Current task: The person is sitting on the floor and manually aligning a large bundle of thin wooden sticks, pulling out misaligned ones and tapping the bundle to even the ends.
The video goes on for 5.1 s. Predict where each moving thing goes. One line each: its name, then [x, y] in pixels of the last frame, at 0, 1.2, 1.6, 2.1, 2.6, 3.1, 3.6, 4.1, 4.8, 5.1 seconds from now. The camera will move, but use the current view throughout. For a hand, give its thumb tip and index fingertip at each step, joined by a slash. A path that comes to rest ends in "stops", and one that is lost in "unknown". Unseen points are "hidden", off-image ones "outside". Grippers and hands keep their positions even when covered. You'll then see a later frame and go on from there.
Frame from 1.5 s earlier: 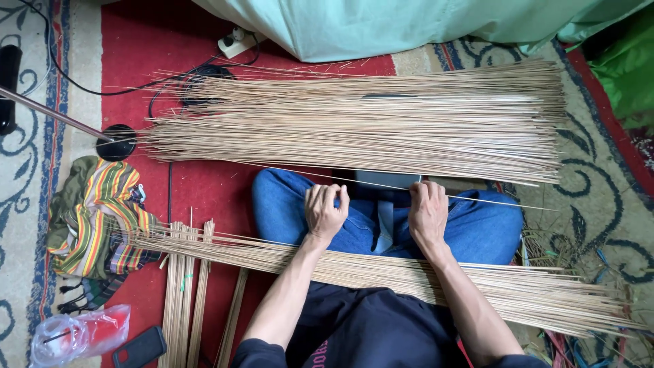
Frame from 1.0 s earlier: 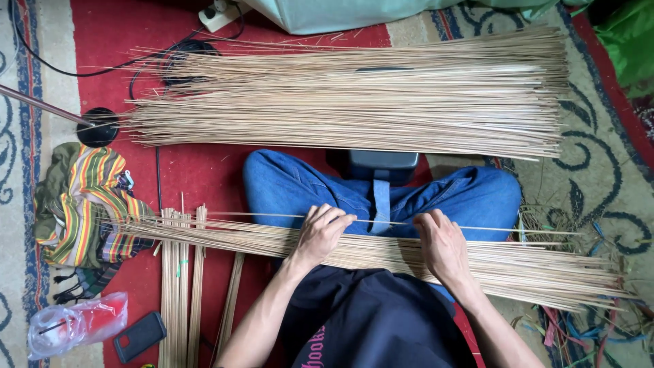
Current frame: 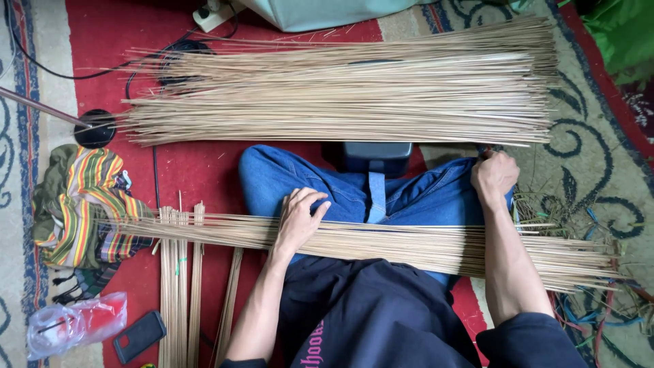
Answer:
thin wooden stick: hidden hidden hidden hidden [359, 154] [361, 177] [365, 232] hidden hidden hidden
left hand: [329, 203]/[328, 198] [352, 168]/[359, 153] [320, 154]/[315, 160] [333, 161]/[332, 139] [322, 158]/[325, 147] [332, 177]/[334, 172] [331, 231]/[332, 232] [334, 198]/[333, 191] [339, 151]/[340, 148] [339, 154]/[339, 152]
right hand: [483, 162]/[483, 161] [369, 164]/[372, 150] [368, 166]/[370, 149] [378, 155]/[381, 143] [383, 159]/[383, 153] [399, 182]/[401, 180] [406, 242]/[407, 241] [393, 198]/[394, 191] [389, 156]/[393, 154] [390, 159]/[395, 158]

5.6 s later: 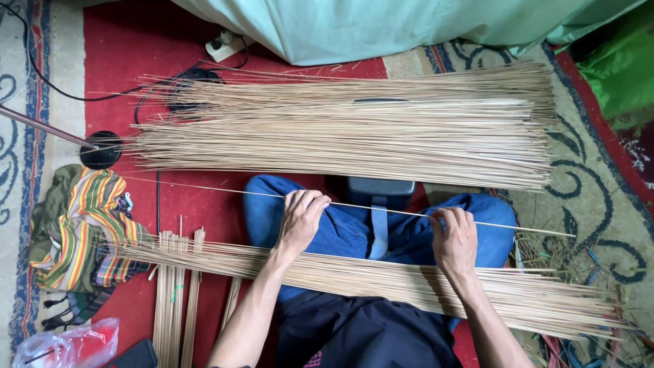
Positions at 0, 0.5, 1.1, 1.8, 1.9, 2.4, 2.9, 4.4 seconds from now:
thin wooden stick: [363, 208] [373, 259] hidden hidden hidden hidden hidden hidden
thin wooden stick: hidden hidden hidden [370, 177] [370, 176] [371, 185] [375, 193] hidden
left hand: [328, 203]/[330, 201] [327, 257]/[330, 257] [339, 237]/[340, 228] [356, 196]/[358, 174] [355, 195]/[358, 174] [348, 192]/[356, 180] [326, 185]/[324, 181] [291, 264]/[301, 264]
right hand: [428, 219]/[433, 218] [443, 271]/[444, 272] [422, 244]/[423, 238] [395, 190]/[396, 177] [394, 189]/[395, 177] [399, 192]/[399, 188] [421, 201]/[424, 200] [431, 279]/[427, 277]

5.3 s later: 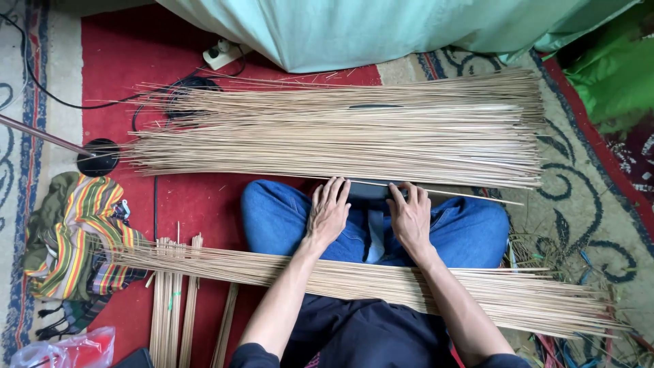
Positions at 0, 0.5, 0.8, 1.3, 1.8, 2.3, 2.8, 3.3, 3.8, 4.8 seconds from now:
thin wooden stick: [358, 182] [358, 195] [359, 199] [358, 247] [363, 258] hidden hidden hidden hidden hidden
thin wooden stick: hidden hidden hidden hidden hidden hidden hidden [363, 180] [360, 192] [358, 252]
left hand: [348, 204]/[350, 181] [319, 194]/[326, 188] [303, 198]/[312, 194] [298, 243]/[307, 245] [318, 258]/[325, 253] [332, 263]/[334, 257] [359, 198]/[354, 174] [351, 201]/[353, 176] [324, 191]/[332, 185] [310, 260]/[326, 255]
right hand: [388, 200]/[390, 185] [395, 200]/[395, 199] [415, 204]/[412, 203] [445, 247]/[438, 246] [427, 271]/[423, 267] [411, 274]/[413, 269] [385, 193]/[390, 178] [381, 192]/[386, 180] [403, 199]/[400, 199] [411, 267]/[408, 265]

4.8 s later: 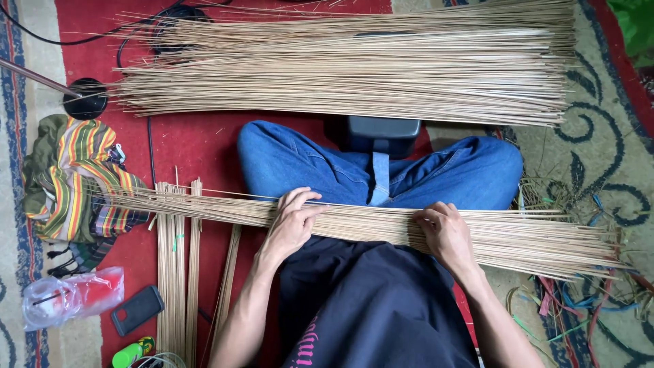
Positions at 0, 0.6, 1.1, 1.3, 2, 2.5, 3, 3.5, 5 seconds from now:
slim bundle of wooden sticks: [368, 225] [368, 225] [368, 225] [368, 225] [368, 225] [368, 225] [368, 225] [368, 225] [357, 217]
thin wooden stick: hidden hidden hidden hidden [364, 138] [346, 151] [347, 171] [362, 204] hidden
left hand: [312, 215]/[328, 210] [366, 152]/[362, 122] [359, 151]/[360, 123] [356, 153]/[356, 125] [359, 156]/[363, 135] [354, 166]/[363, 147] [341, 174]/[347, 167] [334, 204]/[338, 200] [316, 215]/[319, 201]
right hand: [418, 221]/[415, 220] [398, 147]/[405, 126] [389, 148]/[400, 125] [385, 150]/[396, 127] [393, 155]/[401, 141] [395, 157]/[401, 146] [410, 170]/[405, 166] [425, 209]/[424, 212] [404, 242]/[404, 209]

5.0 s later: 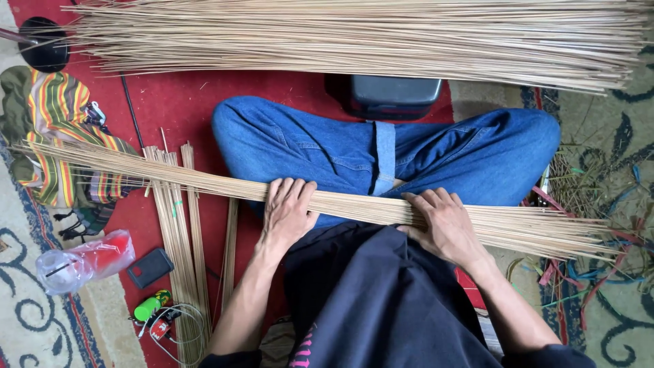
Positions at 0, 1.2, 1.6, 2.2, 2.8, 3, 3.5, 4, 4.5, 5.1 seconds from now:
slim bundle of wooden sticks: [353, 206] [364, 211] [365, 207] [364, 202] [364, 204] [369, 210] stops
left hand: [310, 199]/[314, 185] [341, 193]/[324, 202] [369, 228]/[343, 204] [359, 200]/[350, 193] [362, 198]/[354, 188] [362, 169]/[356, 151] [376, 129]/[375, 90] [367, 132]/[375, 93] [365, 127]/[374, 96] [363, 121]/[373, 94]
right hand: [401, 233]/[405, 197] [409, 230]/[405, 209] [411, 225]/[404, 201] [382, 205]/[386, 202] [385, 207]/[390, 200] [405, 173]/[411, 160] [424, 107]/[425, 82] [430, 112]/[427, 96] [428, 111]/[429, 103] [428, 108]/[429, 102]

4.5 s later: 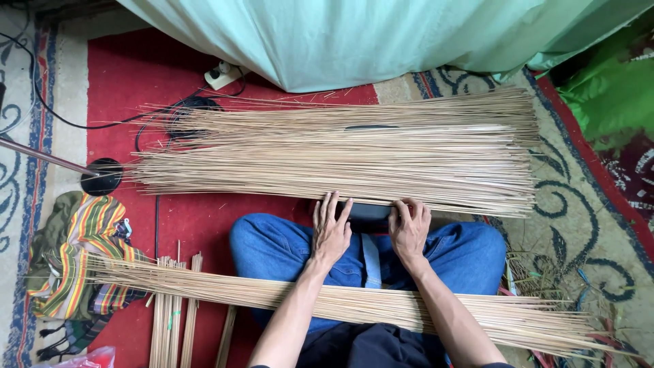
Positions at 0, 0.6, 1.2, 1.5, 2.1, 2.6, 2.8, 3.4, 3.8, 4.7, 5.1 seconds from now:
thin wooden stick: hidden [357, 198] [356, 201] [357, 203] [359, 206] [356, 208] [353, 212] [335, 251] [339, 260] [350, 271] [352, 273]
left hand: [348, 223]/[353, 199] [346, 218]/[352, 197] [345, 215]/[352, 201] [345, 214]/[351, 202] [340, 207]/[345, 203] [339, 208]/[344, 202] [337, 214]/[345, 207] [334, 254]/[344, 249] [337, 264]/[346, 258] [355, 265]/[356, 265] [304, 225]/[308, 223]
right hand: [393, 207]/[393, 201] [392, 205]/[392, 200] [392, 204]/[397, 202] [394, 208]/[395, 204] [396, 208]/[395, 204] [396, 211]/[394, 206] [398, 217]/[396, 213] [379, 266]/[374, 258] [377, 260]/[376, 258] [381, 257]/[379, 249] [370, 269]/[374, 240]

